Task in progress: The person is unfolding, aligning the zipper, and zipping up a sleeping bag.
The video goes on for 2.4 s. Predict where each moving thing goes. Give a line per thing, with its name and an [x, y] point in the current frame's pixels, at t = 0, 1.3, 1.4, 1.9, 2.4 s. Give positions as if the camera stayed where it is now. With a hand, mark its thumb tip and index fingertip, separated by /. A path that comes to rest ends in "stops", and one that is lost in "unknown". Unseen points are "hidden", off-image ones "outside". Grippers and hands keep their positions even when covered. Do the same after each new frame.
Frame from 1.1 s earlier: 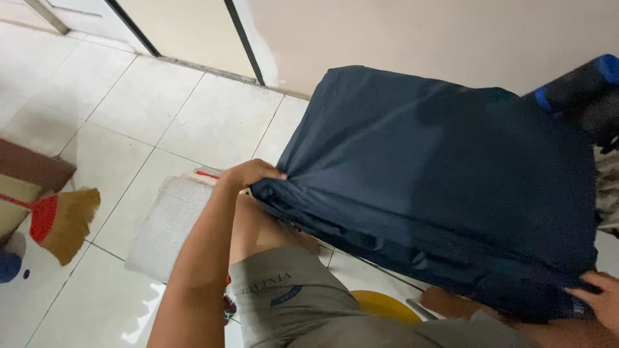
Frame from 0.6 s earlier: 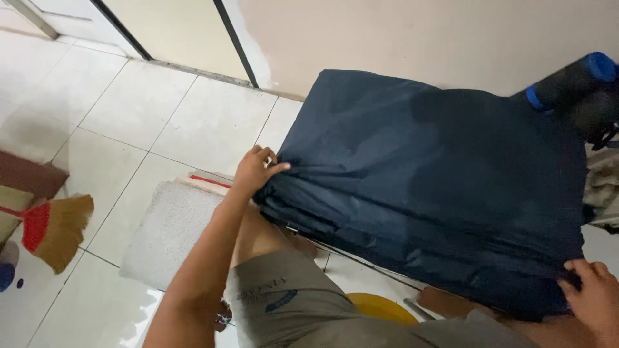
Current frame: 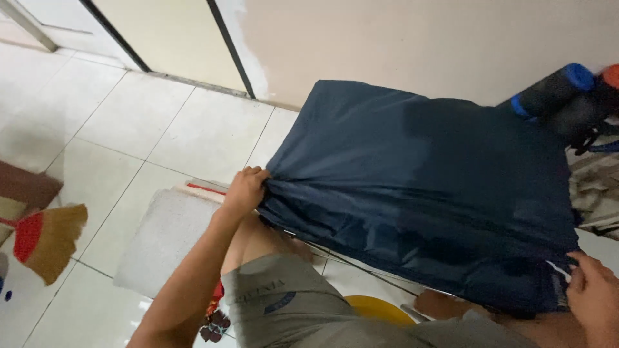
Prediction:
navy blue sleeping bag: [416, 198] [391, 173] [389, 173] [388, 182] [393, 185]
left hand: [261, 188]/[270, 179] [224, 161]/[221, 156] [227, 167]/[222, 163] [229, 177]/[227, 170] [227, 182]/[227, 173]
right hand: [578, 270]/[569, 251] [543, 288]/[551, 270] [542, 298]/[555, 273] [588, 280]/[577, 276] [587, 293]/[580, 283]

